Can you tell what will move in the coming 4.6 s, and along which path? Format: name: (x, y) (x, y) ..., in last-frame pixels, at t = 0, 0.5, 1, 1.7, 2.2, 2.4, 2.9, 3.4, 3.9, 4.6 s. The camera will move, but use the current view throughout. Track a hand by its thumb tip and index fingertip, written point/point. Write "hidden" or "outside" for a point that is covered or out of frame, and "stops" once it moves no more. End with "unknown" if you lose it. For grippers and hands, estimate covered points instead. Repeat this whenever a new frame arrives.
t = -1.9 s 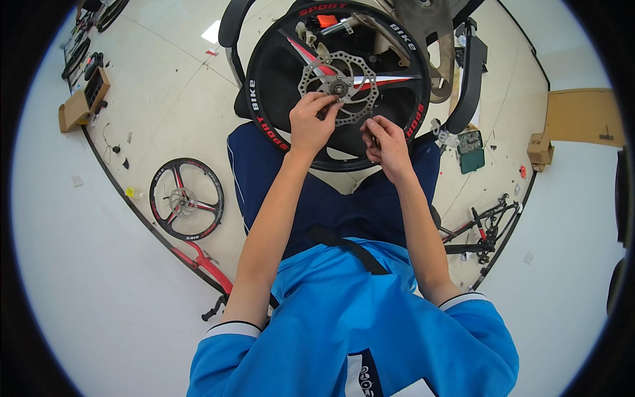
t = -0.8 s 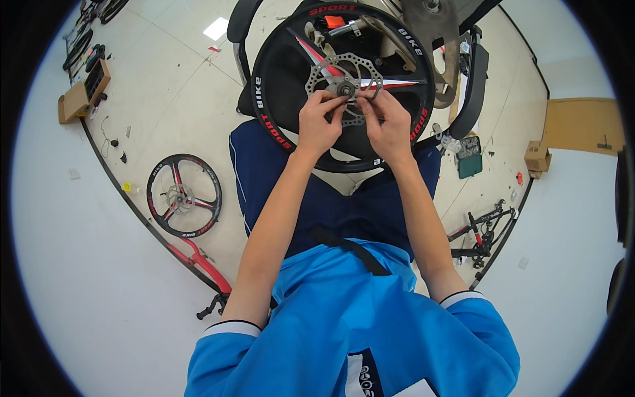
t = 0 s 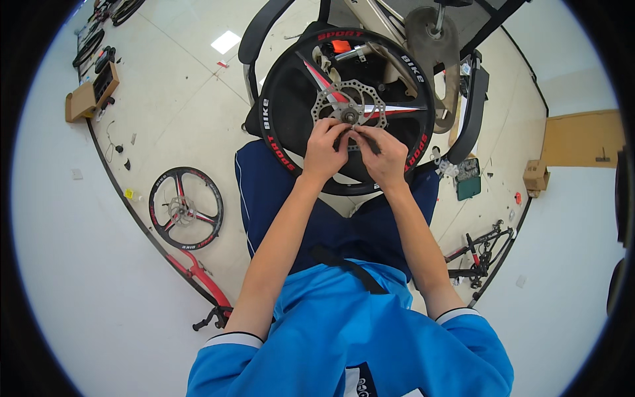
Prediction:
small L-shaped hex key: (370, 142) (356, 147) (357, 144) (362, 150) (368, 161) (371, 159) (372, 146) (376, 127) (379, 129) (368, 131)
right hand: (356, 134)/(358, 126) (347, 143)/(346, 132) (342, 141)/(345, 132) (352, 142)/(358, 139) (361, 146)/(367, 143) (361, 144)/(368, 140) (362, 135)/(369, 133) (360, 127)/(372, 129) (361, 130)/(364, 119) (361, 131)/(363, 121)

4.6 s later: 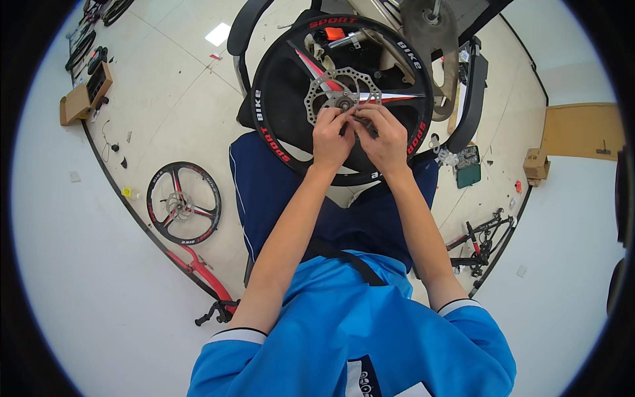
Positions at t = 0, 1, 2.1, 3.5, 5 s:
small L-shaped hex key: (364, 120) hidden hidden (360, 100) (367, 107)

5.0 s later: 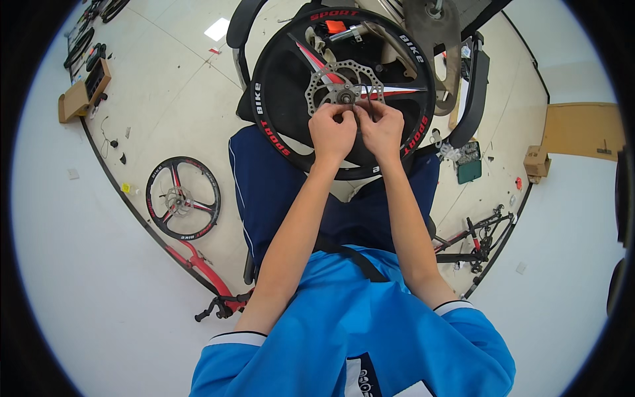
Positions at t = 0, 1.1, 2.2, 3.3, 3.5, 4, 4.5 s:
small L-shaped hex key: (369, 100) (360, 94) (367, 100) (402, 101) (386, 101) (368, 104) (361, 95)
right hand: (358, 108)/(359, 103) (359, 104)/(359, 99) (373, 113)/(373, 104) (383, 102)/(381, 104) (370, 102)/(370, 99) (358, 114)/(361, 108) (353, 117)/(354, 110)

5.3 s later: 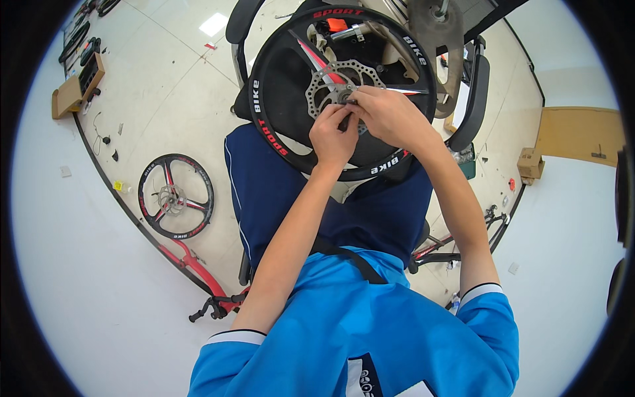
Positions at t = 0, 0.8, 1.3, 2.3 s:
small L-shaped hex key: (350, 93) hidden hidden (351, 128)
left hand: (356, 112)/(353, 108) (353, 116)/(348, 117) (334, 108)/(324, 103) (336, 130)/(333, 122)
right hand: (359, 113)/(359, 107) (349, 115)/(350, 108) (343, 118)/(348, 113) (348, 115)/(355, 116)

